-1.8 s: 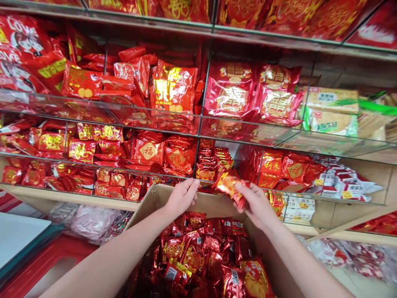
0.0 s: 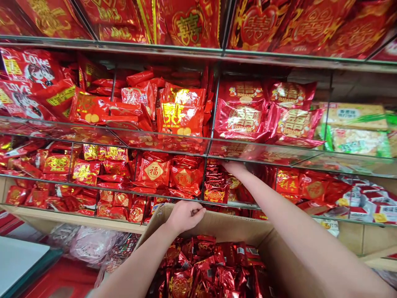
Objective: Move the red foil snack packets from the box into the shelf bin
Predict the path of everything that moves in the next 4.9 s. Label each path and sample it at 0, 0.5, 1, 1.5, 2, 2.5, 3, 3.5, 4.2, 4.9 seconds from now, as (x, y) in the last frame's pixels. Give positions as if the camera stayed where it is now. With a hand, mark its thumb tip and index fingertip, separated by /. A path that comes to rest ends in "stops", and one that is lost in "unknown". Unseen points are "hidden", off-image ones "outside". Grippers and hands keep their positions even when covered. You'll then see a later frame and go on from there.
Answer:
small red foil snack packet: hidden hidden hidden hidden (234, 229) (236, 230) (232, 238) (228, 238) stops
left hand: (203, 210)/(202, 216) (208, 213)/(205, 215) (207, 213)/(206, 216) (209, 214)/(208, 217) (223, 221)/(228, 228) (225, 222)/(229, 232) (225, 219)/(227, 228) (219, 217)/(214, 229) (220, 219)/(218, 230) (220, 220)/(216, 231)
right hand: (219, 160)/(220, 157) (239, 255)/(239, 249) (244, 245)/(240, 244) (244, 246)/(242, 250) (250, 223)/(246, 230) (246, 226)/(241, 227) (243, 228)/(239, 235) (229, 246)/(222, 235) (229, 250)/(224, 236) (231, 251)/(226, 236)

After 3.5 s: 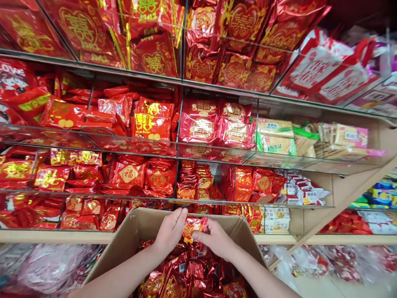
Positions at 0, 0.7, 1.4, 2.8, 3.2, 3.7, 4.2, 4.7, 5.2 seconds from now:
left hand: (187, 212)/(183, 223) (188, 214)/(187, 224) (188, 215)/(185, 226) (179, 208)/(175, 220) (178, 209)/(176, 220) (178, 209)/(173, 221) (177, 208)/(175, 220) (176, 207)/(174, 219) (177, 207)/(174, 216)
right hand: (193, 235)/(190, 228) (194, 238)/(192, 229) (195, 239)/(193, 228) (192, 168)/(196, 164) (186, 170)/(193, 163) (191, 172)/(196, 166) (193, 167)/(196, 162) (197, 167)/(198, 165) (204, 212)/(203, 215)

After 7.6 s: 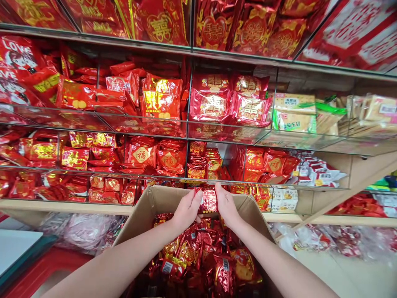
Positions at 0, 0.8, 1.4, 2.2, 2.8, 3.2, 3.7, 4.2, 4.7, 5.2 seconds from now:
small red foil snack packet: (208, 200) (203, 192) (216, 178) hidden hidden hidden hidden hidden hidden hidden
small red foil snack packet: hidden hidden hidden hidden hidden hidden hidden (201, 208) (203, 194) (205, 194)
left hand: (202, 193)/(205, 199) (205, 198)/(201, 175) (194, 186)/(193, 190) (188, 185)/(187, 193) (189, 186)/(188, 191) (191, 187)/(190, 191) (190, 186)/(188, 190) (203, 203)/(197, 210) (194, 184)/(199, 199) (196, 184)/(200, 197)
right hand: (215, 187)/(210, 197) (215, 190)/(212, 180) (221, 179)/(226, 174) (194, 149)/(194, 145) (197, 148)/(199, 143) (205, 218)/(209, 218) (198, 218)/(195, 220) (203, 193)/(202, 196) (214, 185)/(207, 193) (218, 184)/(210, 195)

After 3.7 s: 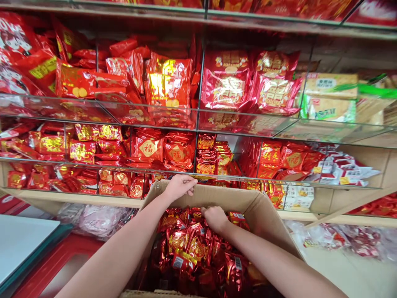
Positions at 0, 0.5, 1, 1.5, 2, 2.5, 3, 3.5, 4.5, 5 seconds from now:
small red foil snack packet: hidden (211, 204) (213, 189) (216, 190) (217, 194) (227, 142) (204, 145) (204, 146) (207, 144) (207, 144)
red and gold foil biscuit packet: hidden hidden hidden hidden hidden hidden hidden hidden (250, 240) (220, 201)
left hand: (199, 181)/(197, 185) (215, 199)/(207, 206) (204, 179)/(209, 194) (207, 179)/(211, 192) (215, 201)/(216, 197) (200, 179)/(198, 184) (200, 178)/(199, 186) (199, 179)/(199, 186) (202, 182)/(200, 185) (215, 187)/(216, 193)
right hand: (206, 213)/(204, 214) (214, 188)/(213, 192) (226, 180)/(218, 188) (231, 180)/(221, 191) (215, 198)/(213, 179) (230, 139)/(231, 138) (208, 144)/(212, 146) (212, 141)/(216, 142) (252, 247)/(247, 233) (219, 185)/(217, 180)

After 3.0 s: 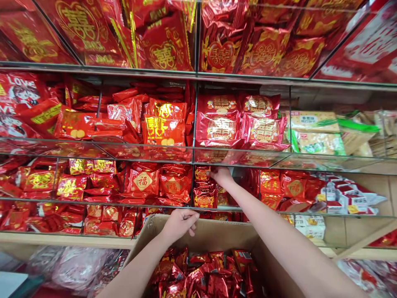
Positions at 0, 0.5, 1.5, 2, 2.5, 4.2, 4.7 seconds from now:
red and gold foil biscuit packet: hidden hidden outside (224, 247) (215, 233) hidden hidden
left hand: (200, 214)/(199, 223) (199, 215)/(199, 223) (203, 219)/(201, 222) (217, 228)/(218, 234) (204, 216)/(207, 228) (195, 215)/(188, 229) (196, 214)/(191, 226)
right hand: (207, 173)/(211, 175) (211, 170)/(215, 170) outside/(260, 289) (221, 227)/(219, 218) (216, 239)/(219, 233) (229, 166)/(230, 164) (238, 208)/(240, 208)

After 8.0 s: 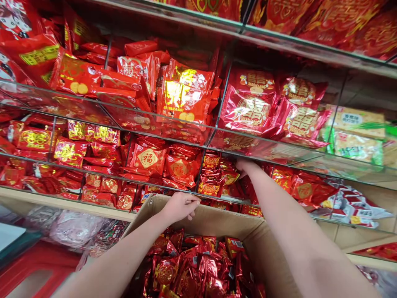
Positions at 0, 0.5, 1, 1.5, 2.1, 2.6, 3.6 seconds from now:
red and gold foil biscuit packet: hidden hidden hidden hidden (230, 291) (217, 230) (246, 165)
left hand: (201, 202)/(202, 205) (203, 204)/(203, 204) (204, 206)/(203, 206) (204, 206)/(203, 205) (204, 205)/(203, 205) (213, 209)/(212, 218) (201, 198)/(196, 208)
right hand: (228, 157)/(230, 158) (236, 210)/(237, 212) outside (223, 287)/(214, 276) (236, 291)/(239, 289) (227, 216)/(220, 226) (249, 169)/(251, 164)

